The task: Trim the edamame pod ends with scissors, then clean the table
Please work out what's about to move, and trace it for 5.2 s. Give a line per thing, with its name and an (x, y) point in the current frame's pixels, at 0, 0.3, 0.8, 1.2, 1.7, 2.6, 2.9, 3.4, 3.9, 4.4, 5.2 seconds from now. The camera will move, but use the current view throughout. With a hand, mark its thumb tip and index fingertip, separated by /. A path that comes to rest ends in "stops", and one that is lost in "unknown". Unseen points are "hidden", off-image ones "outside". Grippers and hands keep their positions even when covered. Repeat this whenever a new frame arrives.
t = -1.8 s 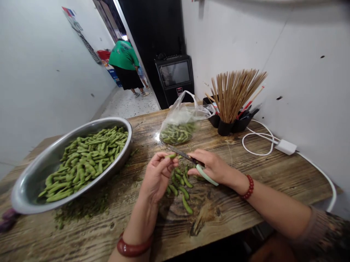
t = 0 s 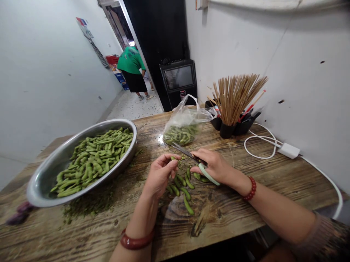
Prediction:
scissors with mint green handles: (197, 160) (195, 165) (195, 164) (195, 165) (197, 161) (194, 165) (195, 165) (194, 167) (197, 161) (198, 164) (204, 147)
left hand: (179, 161)/(177, 159) (180, 161)/(178, 160) (181, 161)/(182, 162) (181, 162)/(182, 161) (179, 159)/(179, 158) (182, 163)/(178, 163) (180, 162)/(181, 160) (182, 163)/(178, 166) (174, 157)/(171, 157) (179, 160)/(175, 160) (202, 173)/(199, 168)
right hand: (192, 171)/(189, 157) (192, 177)/(187, 160) (193, 177)/(187, 160) (192, 176)/(188, 162) (192, 173)/(189, 159) (191, 176)/(187, 161) (192, 176)/(189, 164) (193, 176)/(190, 166) (192, 177)/(190, 159) (192, 175)/(191, 164) (197, 155)/(198, 144)

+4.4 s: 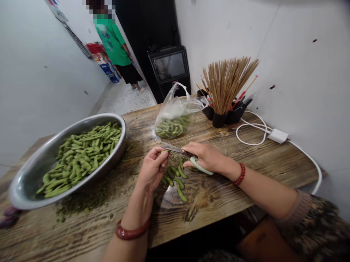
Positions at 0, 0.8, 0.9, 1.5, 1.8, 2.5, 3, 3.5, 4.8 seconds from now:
scissors with mint green handles: (189, 155) (195, 138) (194, 139) (190, 148) (188, 154) (189, 151) (188, 156) (189, 156) (193, 144)
green edamame pod: hidden hidden (188, 162) (164, 149) (162, 151) (160, 149) (165, 153) (168, 153) hidden
left hand: (169, 153)/(166, 153) (194, 164)/(192, 159) (194, 165)/(193, 161) (165, 151)/(163, 150) (167, 150)/(164, 150) (162, 149)/(162, 149) (172, 154)/(174, 155) (171, 156)/(172, 155) (178, 160)/(179, 159)
right hand: (184, 167)/(183, 156) (188, 147)/(189, 136) (188, 147)/(189, 137) (184, 163)/(181, 145) (183, 170)/(179, 150) (183, 164)/(182, 151) (183, 173)/(178, 153) (184, 169)/(182, 157) (185, 153)/(184, 142)

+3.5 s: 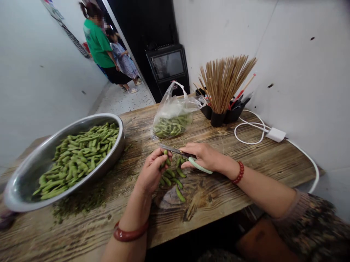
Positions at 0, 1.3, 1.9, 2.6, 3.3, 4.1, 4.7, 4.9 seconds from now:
scissors with mint green handles: (187, 156) (191, 144) (187, 149) (184, 157) (185, 154) (184, 154) (184, 154) (187, 148)
green edamame pod: hidden (171, 160) (163, 153) (160, 157) (159, 155) (157, 151) stops
left hand: (169, 156)/(170, 155) (176, 160)/(177, 159) (166, 152)/(167, 150) (172, 155)/(170, 154) (169, 152)/(166, 153) (161, 150)/(159, 150) (163, 151)/(160, 151) (158, 150)/(157, 149)
right hand: (182, 169)/(180, 157) (183, 153)/(182, 142) (181, 161)/(178, 146) (180, 173)/(175, 153) (180, 167)/(179, 155) (180, 169)/(175, 151) (180, 169)/(177, 154) (182, 160)/(180, 147)

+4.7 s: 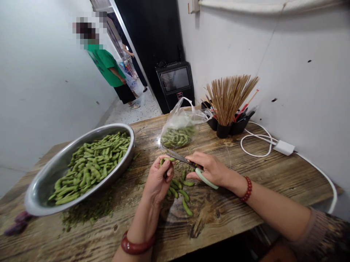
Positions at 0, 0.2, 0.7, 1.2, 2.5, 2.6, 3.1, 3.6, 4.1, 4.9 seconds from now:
scissors with mint green handles: (192, 164) (195, 159) (199, 148) (200, 149) (194, 165) (195, 165) (195, 162) (194, 162) (191, 166) (198, 152)
green edamame pod: hidden hidden (195, 167) (192, 166) (167, 165) (169, 164) (165, 158) (164, 160) (165, 161) (169, 166)
left hand: (172, 160)/(169, 160) (168, 159)/(167, 159) (190, 165)/(191, 165) (191, 170)/(193, 170) (180, 164)/(176, 164) (181, 164)/(176, 163) (172, 160)/(168, 161) (171, 162)/(169, 159) (171, 161)/(168, 159) (171, 159)/(168, 162)
right hand: (188, 179)/(185, 164) (190, 170)/(188, 157) (193, 158)/(193, 146) (193, 158)/(192, 146) (190, 178)/(188, 166) (191, 177)/(190, 168) (190, 172)/(191, 164) (189, 174)/(188, 163) (189, 180)/(183, 161) (192, 163)/(191, 151)

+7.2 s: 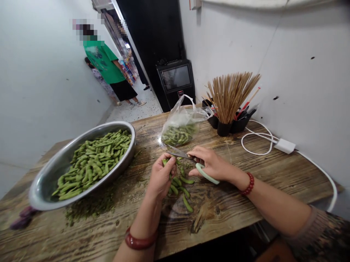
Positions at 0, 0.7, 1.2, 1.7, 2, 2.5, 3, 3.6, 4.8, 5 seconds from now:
scissors with mint green handles: (194, 160) (193, 162) (193, 160) (193, 161) (193, 162) (195, 156) (198, 153) (197, 154) (191, 166) (192, 166)
handful of green edamame pods: hidden hidden (165, 172) (166, 172) (167, 171) (137, 163) hidden hidden hidden hidden
left hand: (177, 157)/(173, 161) (180, 159)/(176, 162) (171, 155)/(167, 157) (171, 156)/(169, 157) (172, 157)/(169, 158) (141, 148)/(136, 151) (142, 158)/(141, 157) (182, 170)/(182, 170) (175, 163)/(173, 161) (177, 164)/(175, 164)
right hand: (190, 177)/(186, 158) (189, 174)/(188, 163) (189, 177)/(187, 159) (189, 176)/(187, 161) (189, 176)/(189, 166) (191, 166)/(190, 156) (192, 163)/(191, 154) (190, 163)/(191, 154) (189, 181)/(184, 164) (189, 182)/(184, 165)

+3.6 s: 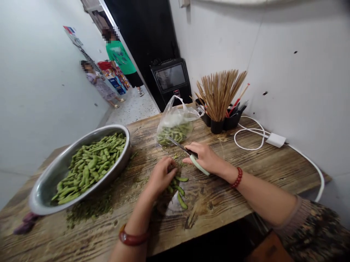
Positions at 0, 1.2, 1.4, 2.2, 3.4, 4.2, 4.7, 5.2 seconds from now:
scissors with mint green handles: (189, 153) (184, 165) (184, 165) (186, 165) (184, 164) (187, 158) stops
left hand: (176, 170)/(176, 169) (168, 164)/(166, 161) (169, 164)/(169, 164) (171, 166)/(168, 168) (166, 163)/(164, 165) (155, 158)/(156, 161) (183, 180)/(184, 180) (161, 162)/(162, 163)
right hand: (183, 162)/(183, 154) (182, 180)/(177, 164) (182, 181)/(177, 165) (185, 176)/(180, 166) (182, 176)/(178, 164) (185, 167)/(182, 156) stops

